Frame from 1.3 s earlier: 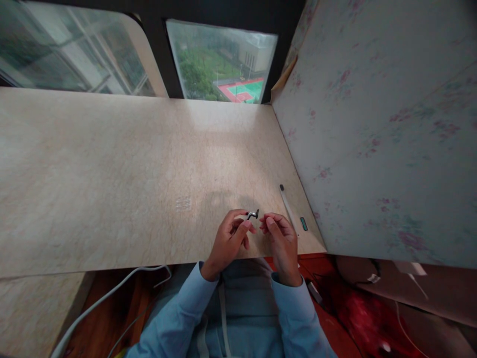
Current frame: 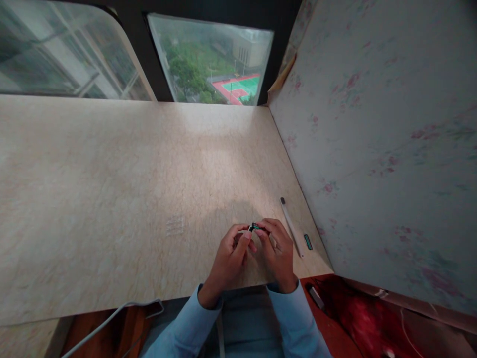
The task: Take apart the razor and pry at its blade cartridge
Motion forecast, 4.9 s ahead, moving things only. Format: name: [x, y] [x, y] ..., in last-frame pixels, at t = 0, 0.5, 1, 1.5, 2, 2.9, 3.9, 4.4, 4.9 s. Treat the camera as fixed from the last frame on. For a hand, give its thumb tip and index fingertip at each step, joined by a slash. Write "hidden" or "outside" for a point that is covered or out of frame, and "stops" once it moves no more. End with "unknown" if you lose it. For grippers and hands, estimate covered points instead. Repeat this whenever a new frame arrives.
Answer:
silver and black razor: [250, 231] [247, 228] [249, 233] [258, 226] [277, 220] [278, 226] [277, 233] stops
clear plastic blade cover: [175, 226] [175, 226] [175, 226] [175, 226] [175, 226] [175, 226] [177, 225] [232, 219] [298, 209]
left hand: [251, 232]/[252, 230] [249, 230]/[250, 227] [252, 235]/[252, 228] [256, 233]/[261, 227] [280, 226]/[277, 223] [276, 229]/[277, 226] [156, 259]/[161, 259] [160, 255]/[163, 254] [166, 252]/[165, 250]
right hand: [260, 230]/[254, 226] [261, 228]/[256, 225] [268, 230]/[260, 224] [278, 241]/[271, 237] [273, 244]/[272, 232] [279, 235]/[277, 231] [176, 236]/[175, 217] [233, 230]/[227, 212] [308, 215]/[294, 203]

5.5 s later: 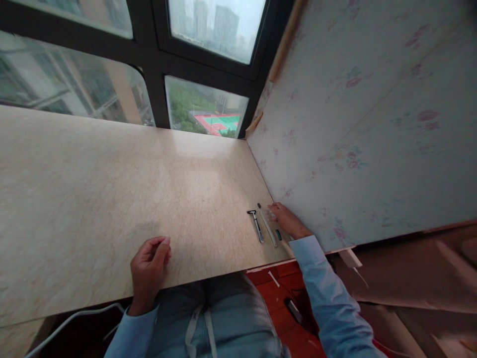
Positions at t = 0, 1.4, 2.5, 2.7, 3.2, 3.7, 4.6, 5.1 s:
left hand: [170, 239]/[166, 241] [172, 240]/[167, 242] [173, 240]/[168, 242] [173, 240]/[168, 242] [171, 242]/[171, 245] [173, 244]/[165, 262] [176, 241]/[162, 265] [179, 238]/[167, 257]
right hand: [277, 219]/[266, 208] [274, 225]/[275, 218] [272, 226]/[273, 219] [243, 241]/[238, 237] [223, 235]/[231, 254] [221, 237]/[227, 257] [219, 237]/[224, 256] [235, 234]/[235, 253]

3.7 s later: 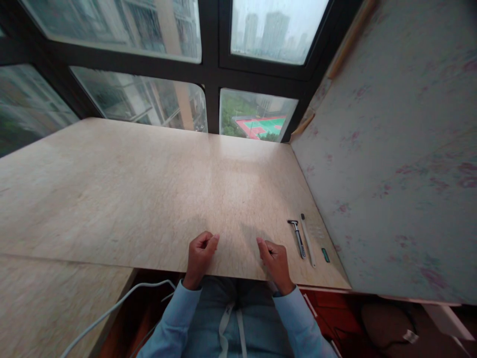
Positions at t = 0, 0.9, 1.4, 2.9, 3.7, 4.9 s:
silver and black razor: [298, 238] [298, 238] [298, 238] [262, 246] [262, 243] [259, 240]
left hand: [217, 236]/[210, 250] [219, 234]/[207, 251] [222, 231]/[211, 246] [244, 236]/[241, 229] [250, 226]/[253, 225] [255, 231]/[254, 228]
right hand: [259, 239]/[264, 261] [258, 239]/[260, 259] [275, 240]/[273, 259] [261, 239]/[255, 233] [258, 238]/[253, 233] [258, 236]/[250, 230]

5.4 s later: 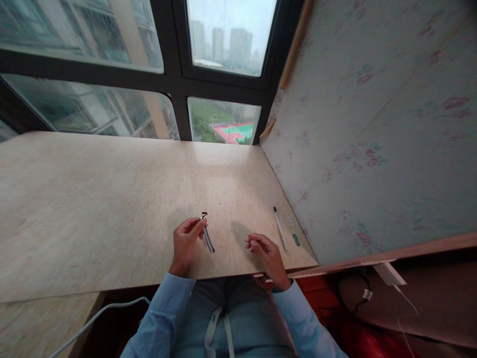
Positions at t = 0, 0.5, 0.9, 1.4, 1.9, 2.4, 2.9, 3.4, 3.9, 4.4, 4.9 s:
silver and black razor: [206, 233] [195, 234] [200, 231] stops
clear plastic blade cover: [288, 220] [287, 222] [287, 223] [289, 222] [251, 236] [240, 234] [239, 237] stops
green and black blade cartridge: [296, 240] [296, 240] [296, 240] [296, 240] [296, 240] [297, 238] [294, 237] [249, 232] [242, 235] stops
left hand: [205, 219]/[203, 222] [203, 219]/[199, 223] [203, 216]/[200, 227] [208, 226]/[208, 230] [246, 233]/[249, 225] [236, 228]/[240, 223] [234, 233]/[239, 225] [237, 233]/[240, 225] stops
right hand: [252, 240]/[247, 237] [289, 228]/[286, 223] [286, 225]/[286, 217] [282, 222]/[286, 212] [249, 247]/[253, 226] [297, 240]/[293, 236] [297, 241]/[290, 236] [254, 233]/[247, 232] [247, 236]/[242, 238] [245, 240]/[237, 239] [248, 245]/[238, 236]

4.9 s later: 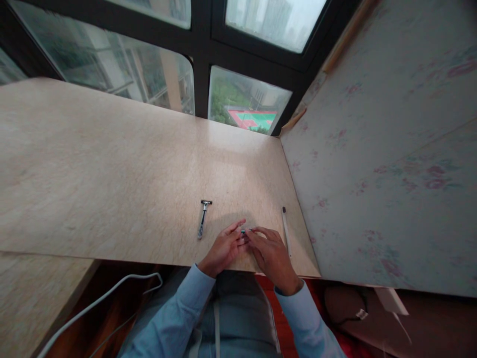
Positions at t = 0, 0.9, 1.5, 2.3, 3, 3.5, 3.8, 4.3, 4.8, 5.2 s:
clear plastic blade cover: [243, 235] [246, 235] [246, 233] [247, 233] [247, 234] [246, 234] [247, 235] [228, 236] [156, 205] [165, 207]
green and black blade cartridge: [244, 234] [248, 230] [249, 232] [249, 232] [248, 233] [248, 233] [249, 235] [229, 235] [157, 205] [167, 207]
left hand: [242, 229]/[245, 221] [245, 230]/[247, 219] [245, 233]/[250, 222] [244, 232]/[249, 221] [245, 234]/[248, 222] [243, 232]/[247, 220] [245, 235]/[248, 222] [226, 229]/[225, 221] [150, 200]/[152, 199] [160, 200]/[160, 199]
right hand: [252, 243]/[242, 232] [253, 233]/[254, 222] [247, 231]/[248, 230] [250, 234]/[250, 224] [248, 234]/[249, 226] [249, 235]/[250, 225] [247, 235]/[247, 227] [247, 239]/[244, 229] [251, 242]/[247, 234] [250, 241]/[247, 234]

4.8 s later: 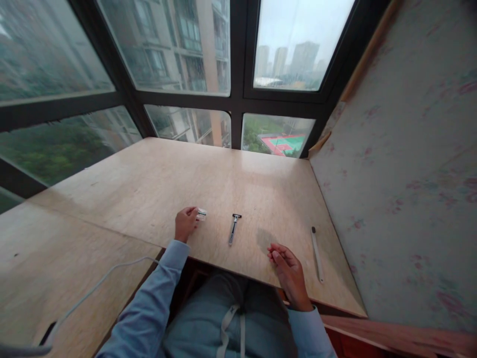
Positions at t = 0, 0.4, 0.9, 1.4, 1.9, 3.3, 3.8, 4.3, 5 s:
clear plastic blade cover: [201, 214] [207, 216] [211, 219] [211, 217] [211, 217] [218, 218] stops
green and black blade cartridge: [202, 214] [208, 216] [212, 219] [211, 217] [211, 217] [219, 217] stops
white toothbrush with dark bristles: [317, 255] [317, 255] [317, 255] [317, 252] [264, 243] [248, 235] stops
left hand: [198, 209]/[199, 209] [205, 210]/[204, 210] [209, 215]/[206, 214] [231, 232]/[228, 224] [216, 227]/[215, 221] [220, 224]/[216, 215] [233, 241]/[220, 256] [244, 256]/[231, 267] [238, 245]/[226, 261]
right hand: [274, 252]/[272, 246] [274, 251]/[273, 246] [271, 250]/[270, 247] [316, 244]/[317, 242] [265, 240]/[264, 238] [260, 234]/[257, 234] [283, 240]/[291, 262] [286, 245]/[286, 264] [286, 252]/[295, 266]

